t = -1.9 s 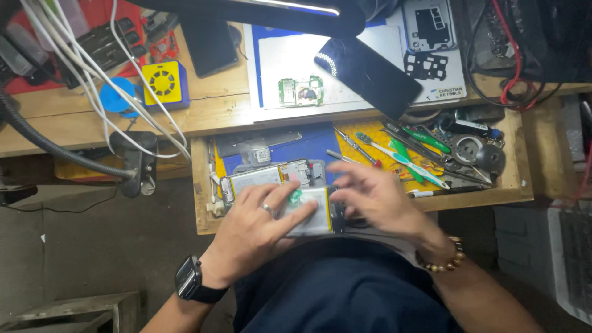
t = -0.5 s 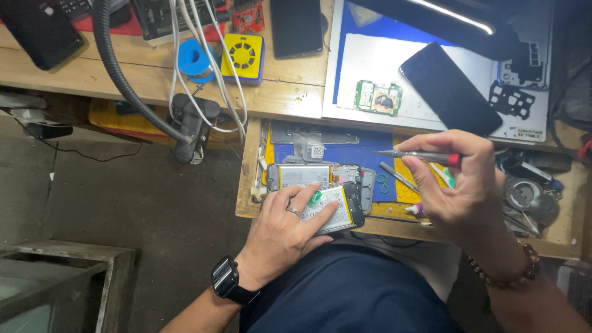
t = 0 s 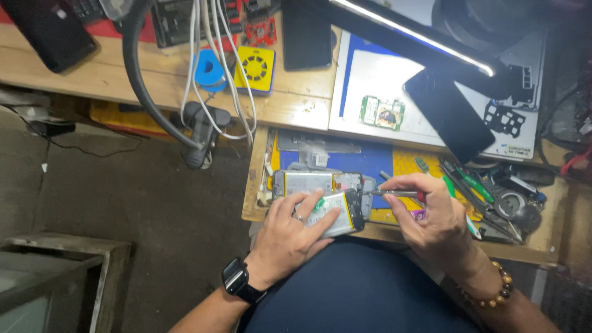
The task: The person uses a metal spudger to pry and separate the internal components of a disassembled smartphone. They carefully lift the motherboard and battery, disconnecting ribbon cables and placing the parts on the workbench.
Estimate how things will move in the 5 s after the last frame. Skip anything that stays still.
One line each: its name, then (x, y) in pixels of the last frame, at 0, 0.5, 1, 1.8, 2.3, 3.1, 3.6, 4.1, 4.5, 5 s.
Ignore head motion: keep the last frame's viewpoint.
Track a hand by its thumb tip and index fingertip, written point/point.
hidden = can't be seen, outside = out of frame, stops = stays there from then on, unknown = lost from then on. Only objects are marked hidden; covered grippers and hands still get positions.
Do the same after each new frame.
opened smartphone with silver battery and black end: (322, 215) (321, 231) (321, 231) (323, 230) (329, 196) (334, 149) (332, 151) (334, 150) stops
slim metal screwdriver with red cap: (396, 193) (382, 213) (373, 213) hidden hidden (368, 112) (363, 117) (370, 113) (391, 118) (424, 130)
left hand: (328, 241)/(337, 208) (322, 258)/(336, 228) (323, 257)/(338, 227) (323, 255)/(339, 226) (332, 221)/(341, 192) (330, 179)/(348, 143) (328, 181)/(352, 131) stops
right hand: (386, 197)/(403, 178) (373, 223)/(386, 204) (363, 221)/(373, 209) (373, 218)/(362, 207) (368, 175)/(374, 163) (366, 118)/(358, 105) (368, 129)/(357, 99) (370, 121)/(366, 102) (383, 128)/(382, 113) (421, 136)/(425, 128)

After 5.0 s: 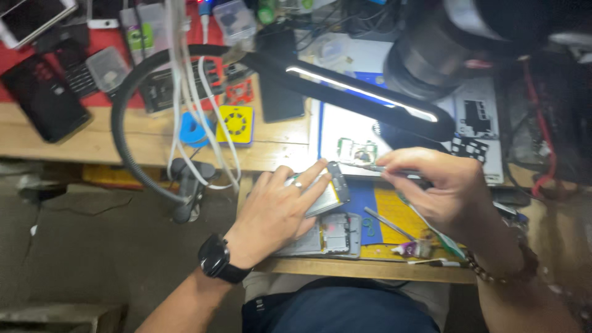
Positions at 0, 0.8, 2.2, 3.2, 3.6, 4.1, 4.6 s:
slim metal screwdriver with red cap: (390, 172) (495, 127) (370, 170) hidden hidden hidden (342, 173)
right hand: (389, 177)/(391, 170) (492, 134)/(486, 113) (365, 178)/(367, 157) (344, 181)/(353, 180) (344, 182)/(331, 171) (342, 186)/(336, 175) (345, 182)/(341, 169)

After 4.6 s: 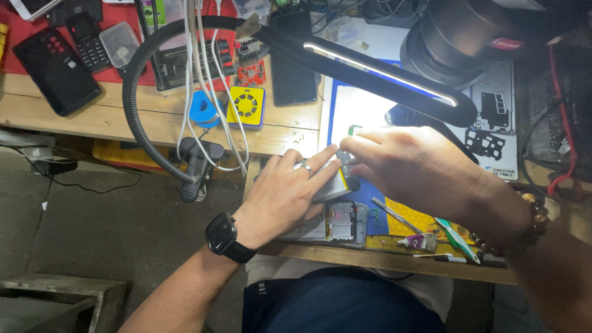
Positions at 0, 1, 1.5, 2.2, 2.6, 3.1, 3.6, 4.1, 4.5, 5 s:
slim metal screwdriver with red cap: (352, 159) (550, 153) (511, 138) (448, 165) (384, 156) (371, 150) (353, 144) stops
right hand: (355, 169)/(351, 155) (542, 155)/(552, 148) (508, 139)/(505, 116) (454, 178)/(452, 164) (381, 165)/(384, 153) (365, 158)/(367, 148) (354, 147)/(356, 138) (348, 144)/(346, 140) (348, 151)/(343, 134) (350, 145)/(341, 121)

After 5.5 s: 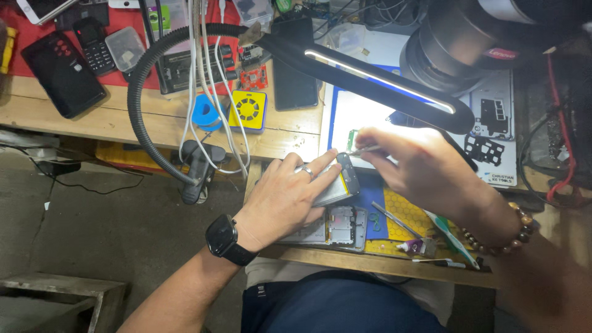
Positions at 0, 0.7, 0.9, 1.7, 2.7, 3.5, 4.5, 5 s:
slim metal screwdriver with red cap: (370, 150) (544, 158) (535, 150) (509, 137) (385, 174) hidden (364, 163) (369, 163)
right hand: (362, 157)/(357, 139) (540, 156)/(548, 149) (528, 150)/(537, 145) (513, 149)/(521, 119) (377, 181)/(379, 171) (356, 171)/(345, 162) (360, 170)/(354, 152) (364, 169)/(362, 151)

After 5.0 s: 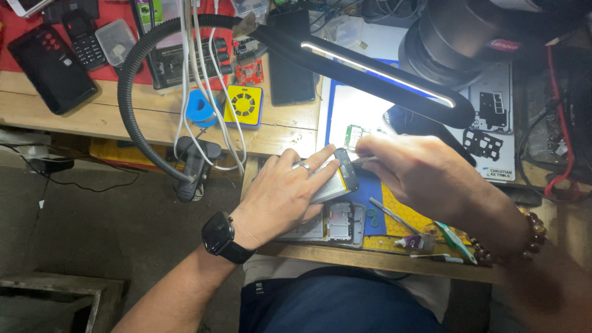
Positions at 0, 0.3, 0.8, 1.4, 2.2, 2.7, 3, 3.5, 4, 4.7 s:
slim metal screwdriver with red cap: (368, 159) (438, 157) (537, 150) (512, 139) (513, 137) (401, 177) (375, 181) (368, 179) (359, 167) hidden
right hand: (363, 165)/(361, 146) (432, 163)/(433, 157) (533, 147)/(542, 149) (510, 145)/(508, 118) (518, 145)/(530, 117) (410, 193)/(407, 182) (380, 194)/(378, 185) (371, 190)/(371, 181) (353, 173)/(359, 163) (354, 178)/(351, 167)

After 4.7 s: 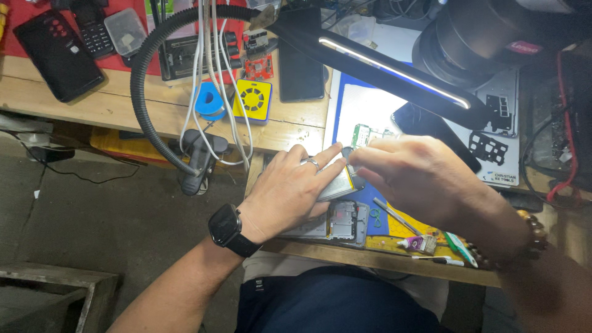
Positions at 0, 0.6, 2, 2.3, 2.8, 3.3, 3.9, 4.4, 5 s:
slim metal screwdriver with red cap: hidden hidden (534, 162) (534, 158) (510, 166) (483, 175) (394, 174) (385, 166) (374, 157)
right hand: (364, 177)/(360, 167) (358, 182)/(365, 168) (526, 158)/(530, 153) (525, 158)/(531, 144) (513, 151)/(506, 127) (490, 185)/(487, 173) (389, 183)/(395, 171) (373, 180)/(385, 175) (374, 170)/(370, 152)

